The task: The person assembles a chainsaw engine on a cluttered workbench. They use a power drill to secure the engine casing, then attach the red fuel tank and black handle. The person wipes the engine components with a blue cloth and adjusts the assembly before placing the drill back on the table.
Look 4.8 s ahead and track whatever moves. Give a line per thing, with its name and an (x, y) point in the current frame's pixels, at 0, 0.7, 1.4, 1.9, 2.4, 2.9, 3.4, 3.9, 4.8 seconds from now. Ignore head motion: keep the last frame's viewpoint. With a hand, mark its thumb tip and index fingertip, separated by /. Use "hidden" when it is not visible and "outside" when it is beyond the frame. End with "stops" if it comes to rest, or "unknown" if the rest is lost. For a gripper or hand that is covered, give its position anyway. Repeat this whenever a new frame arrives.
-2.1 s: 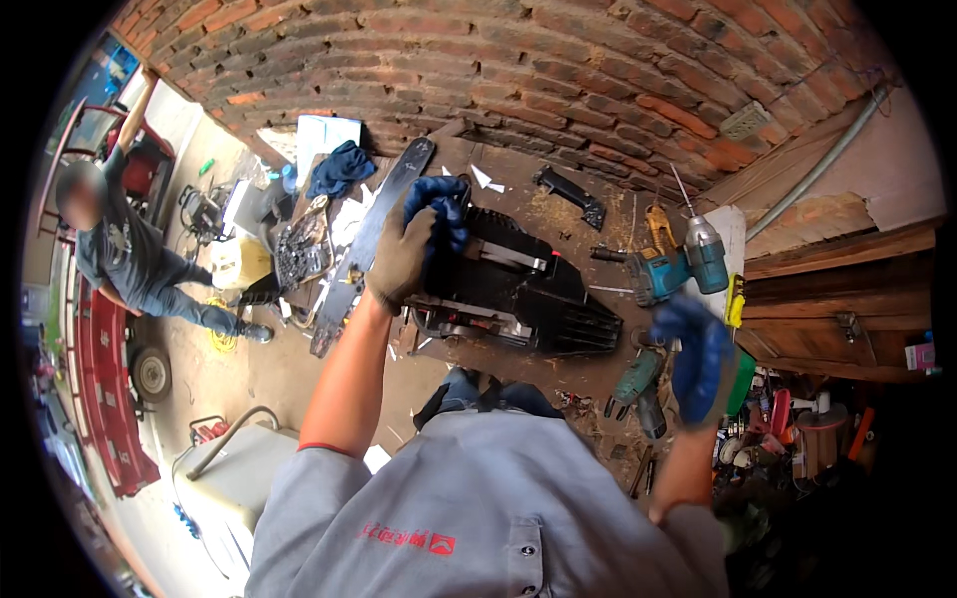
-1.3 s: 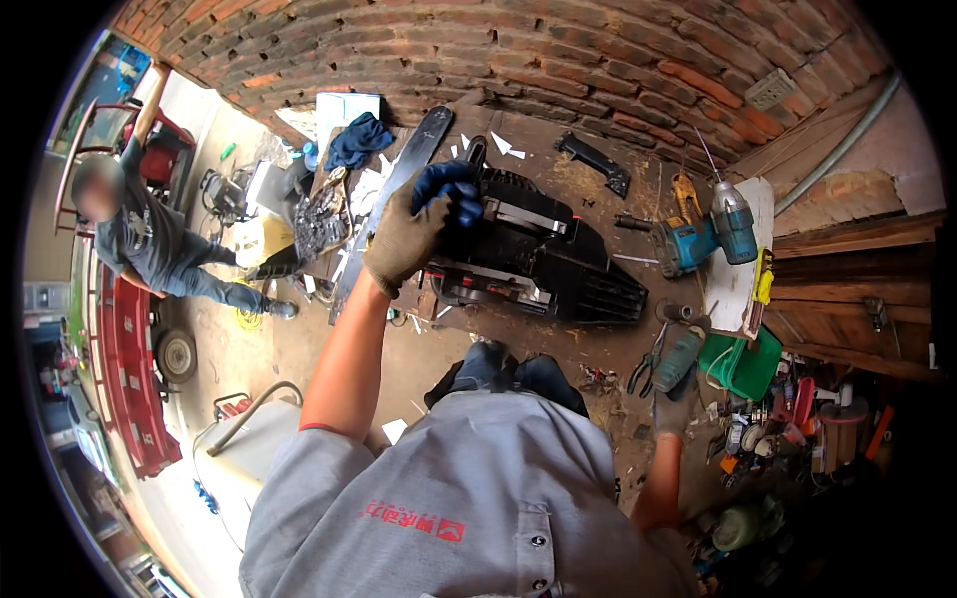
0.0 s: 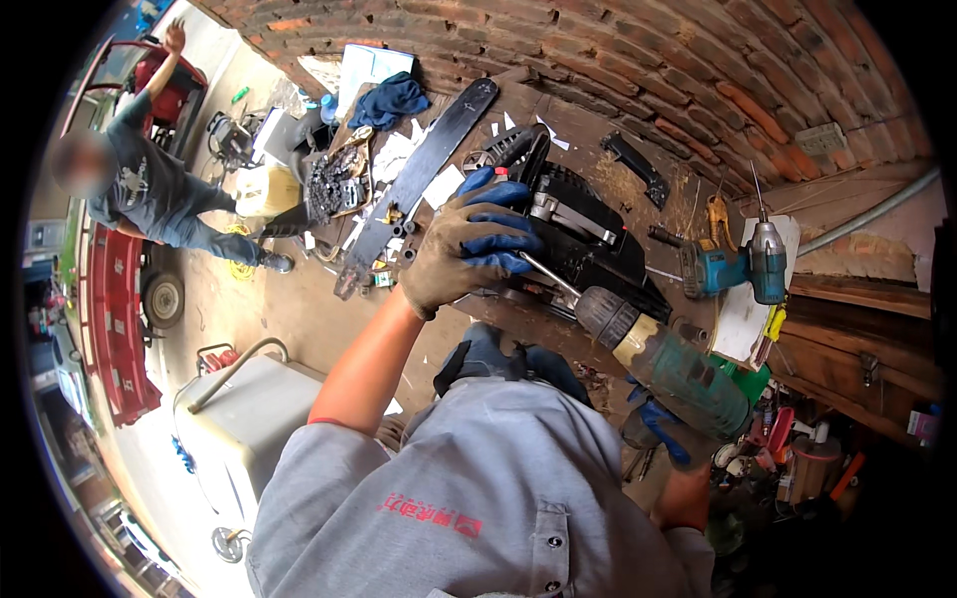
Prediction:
red and black chainsaw body: (565, 242) (559, 235) (559, 234) (550, 232) (546, 232) (546, 232) (548, 234) (569, 252) (561, 251)
worn green cordless drill: (676, 371) (679, 373) (683, 324) (687, 272) (681, 275) (670, 278) (680, 260) (750, 500) (659, 366)
left hand: (521, 270)/(527, 242) (532, 279)/(529, 195) (518, 262)/(524, 199) (524, 266)/(494, 176) (528, 269)/(494, 176) (529, 269)/(493, 174) (521, 256)/(493, 174) (508, 248)/(488, 175) (481, 222)/(471, 161)
right hand: (650, 427)/(669, 384) (662, 428)/(696, 381) (667, 384)/(680, 339) (697, 363)/(696, 287) (703, 346)/(689, 297) (689, 361)/(680, 293) (704, 345)/(703, 260) (715, 491)/(755, 474) (653, 388)/(690, 355)

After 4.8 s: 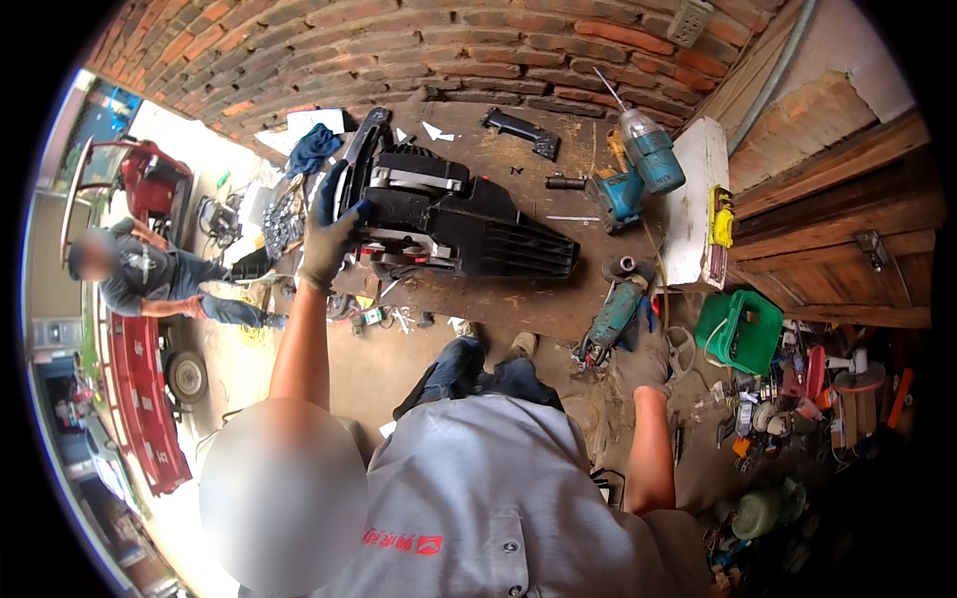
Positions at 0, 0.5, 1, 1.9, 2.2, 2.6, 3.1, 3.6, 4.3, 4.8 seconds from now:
red and black chainsaw body: (441, 217) (438, 213) (439, 212) (370, 318) (403, 295) (423, 279) (424, 277) (424, 274) (424, 277) (416, 293)
thin gray metal rod: hidden hidden hidden (505, 241) (505, 241) (505, 241) (505, 241) (540, 213) (566, 220) (566, 220)
left hand: (357, 208)/(343, 166) (358, 206)/(348, 165) (359, 180)/(378, 158) (278, 255)/(306, 269) (329, 226)/(356, 248) (342, 202)/(363, 236) (347, 278)/(338, 273) (346, 287)/(336, 278) (355, 291)/(343, 282) (353, 324)/(341, 313)
right hand: (617, 344)/(646, 298) (605, 340)/(645, 295) (548, 271)/(565, 205) (483, 328)/(482, 312) (517, 311)/(520, 311) (526, 298)/(532, 294) (534, 290)/(550, 280) (550, 237)/(553, 224) (535, 290)/(550, 261) (531, 309)/(544, 277)

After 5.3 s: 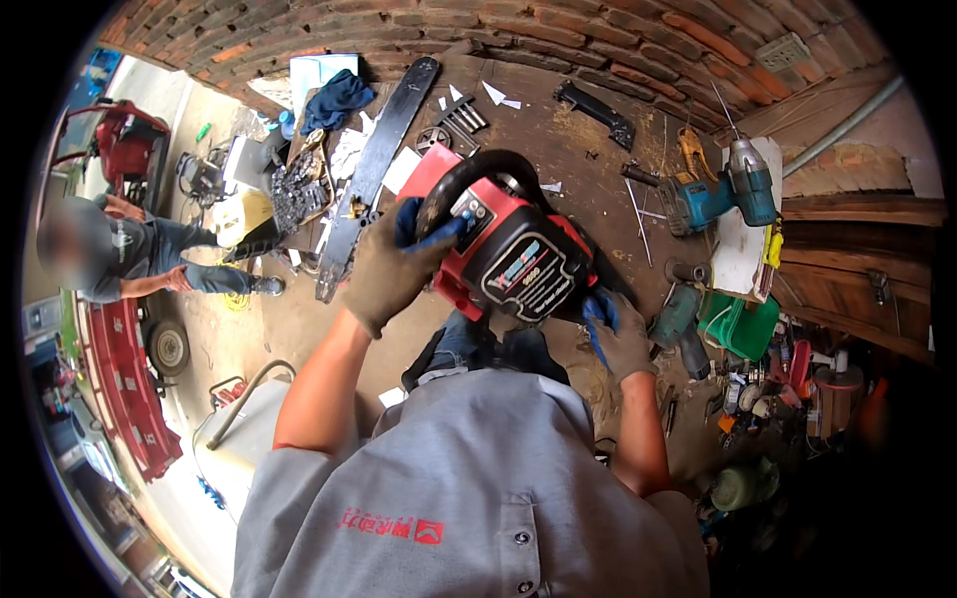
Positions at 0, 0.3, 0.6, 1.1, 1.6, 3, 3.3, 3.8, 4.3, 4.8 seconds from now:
red and black chainsaw body: (505, 247) (519, 223) (516, 223) (519, 255) (525, 239) (511, 238) (522, 236) (528, 231) (552, 235) (576, 240)
left hand: (454, 234)/(439, 229) (490, 198)/(471, 186) (461, 243)/(449, 228) (513, 167)/(507, 152) (520, 128)/(513, 131) (419, 246)/(416, 223) (419, 242)/(416, 228) (418, 244)/(425, 217) (421, 250)/(424, 215) (425, 250)/(428, 224)
right hand: (589, 318)/(601, 285) (583, 307)/(604, 271) (586, 299)/(604, 272) (590, 306)/(594, 292) (610, 285)/(618, 264) (599, 293)/(610, 265) (603, 291)/(614, 260) (609, 290)/(615, 261) (628, 289)/(623, 269) (641, 299)/(638, 274)

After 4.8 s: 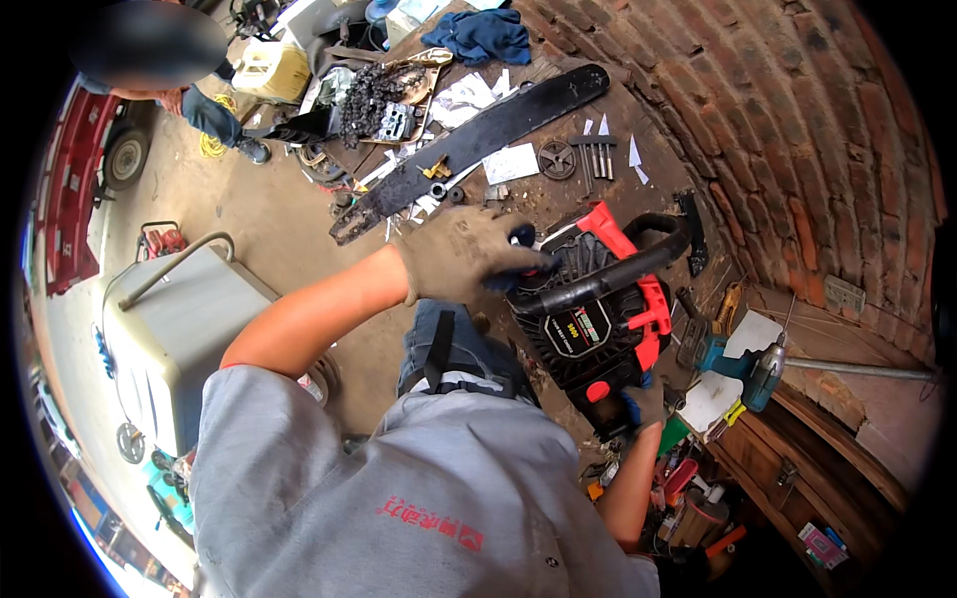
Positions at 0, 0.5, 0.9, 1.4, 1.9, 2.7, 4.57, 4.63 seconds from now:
small red tank cap: (529, 261) (533, 261) (507, 258) (511, 274) (509, 284) (519, 263) (470, 226) (466, 237)
left hand: (513, 281)/(529, 255) (510, 276)/(513, 250) (488, 269)/(481, 251) (487, 281)/(486, 274) (488, 284)/(488, 272) (496, 276)/(501, 246) (464, 220)/(474, 229) (464, 215)/(473, 220)
right hand: (620, 388)/(627, 366) (623, 394)/(633, 368) (622, 395)/(632, 365) (621, 397)/(635, 368) (618, 399)/(629, 373) (616, 392)/(625, 358) (657, 369)/(666, 366) (656, 363)/(664, 362)

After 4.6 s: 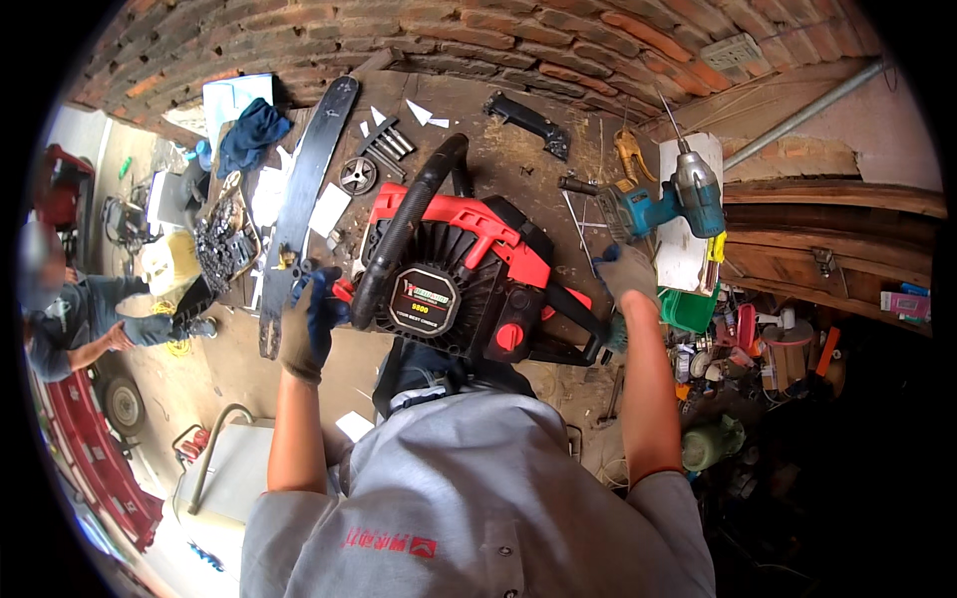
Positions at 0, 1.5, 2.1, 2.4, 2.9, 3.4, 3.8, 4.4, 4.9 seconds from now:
thin copper-colored wire: hidden hidden (450, 399) (408, 407) (358, 278) (361, 269) (374, 271) (371, 263) (365, 267)
left hand: (316, 280)/(333, 275) (550, 403)/(575, 377) (386, 427)/(368, 405) (405, 435)/(401, 397) (362, 312)/(350, 282) (364, 291)/(360, 286) (360, 287)/(356, 276) (367, 297)/(366, 280) (362, 287)/(360, 280)
right hand: (598, 260)/(609, 252) (585, 385)/(572, 385) (511, 413)/(494, 399) (438, 411)/(417, 398) (394, 282)/(371, 255) (382, 272)/(374, 256) (390, 269)/(385, 259) (386, 250)/(382, 233) (385, 266)/(374, 250)

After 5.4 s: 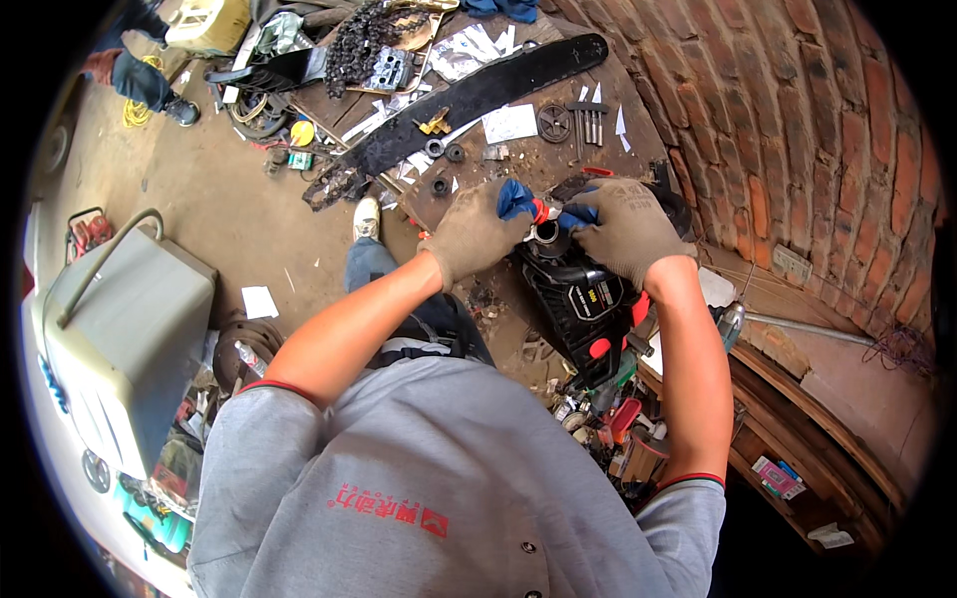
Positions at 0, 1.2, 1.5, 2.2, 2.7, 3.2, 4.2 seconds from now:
small red tank cap: (538, 212) (523, 233) (522, 253) (523, 229) (522, 247) (523, 239) (516, 243)
thin copper-colored wire: (556, 223) (565, 225) (567, 231) (568, 227) (548, 230) (586, 240) (578, 239)
left hand: (526, 213)/(509, 202) (508, 239)/(509, 211) (499, 263)/(506, 229) (503, 232)/(517, 217) (505, 255)/(516, 242) (511, 246)/(514, 233) (497, 250)/(498, 230)
right hand: (579, 230)/(573, 212) (589, 234)/(590, 223) (600, 246)/(596, 224) (598, 241)/(594, 220) (575, 238)/(575, 224) (624, 262)/(621, 228) (616, 268)/(622, 244)

